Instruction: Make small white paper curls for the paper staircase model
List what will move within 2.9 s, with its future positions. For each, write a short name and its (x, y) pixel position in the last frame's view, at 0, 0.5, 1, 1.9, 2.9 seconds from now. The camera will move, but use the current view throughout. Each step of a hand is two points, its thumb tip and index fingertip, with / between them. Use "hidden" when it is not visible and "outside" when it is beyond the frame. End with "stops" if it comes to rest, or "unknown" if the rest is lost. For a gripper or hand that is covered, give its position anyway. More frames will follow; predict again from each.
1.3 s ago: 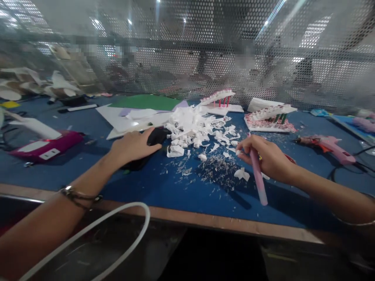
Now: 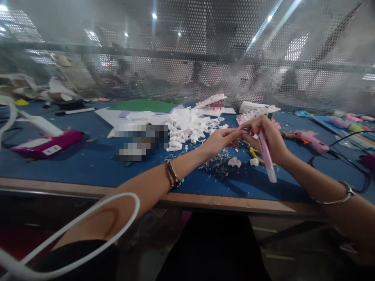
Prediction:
pink pen-like curling tool: (266, 155) (270, 149) (289, 142) (299, 126) (301, 124)
left hand: (243, 132)/(245, 139) (243, 132)/(246, 132) (244, 136)/(247, 132) (246, 140)/(249, 134) (245, 137)/(246, 135)
right hand: (244, 137)/(256, 134) (248, 135)/(255, 129) (260, 123)/(255, 122) (258, 123)/(264, 133) (261, 122)/(266, 132)

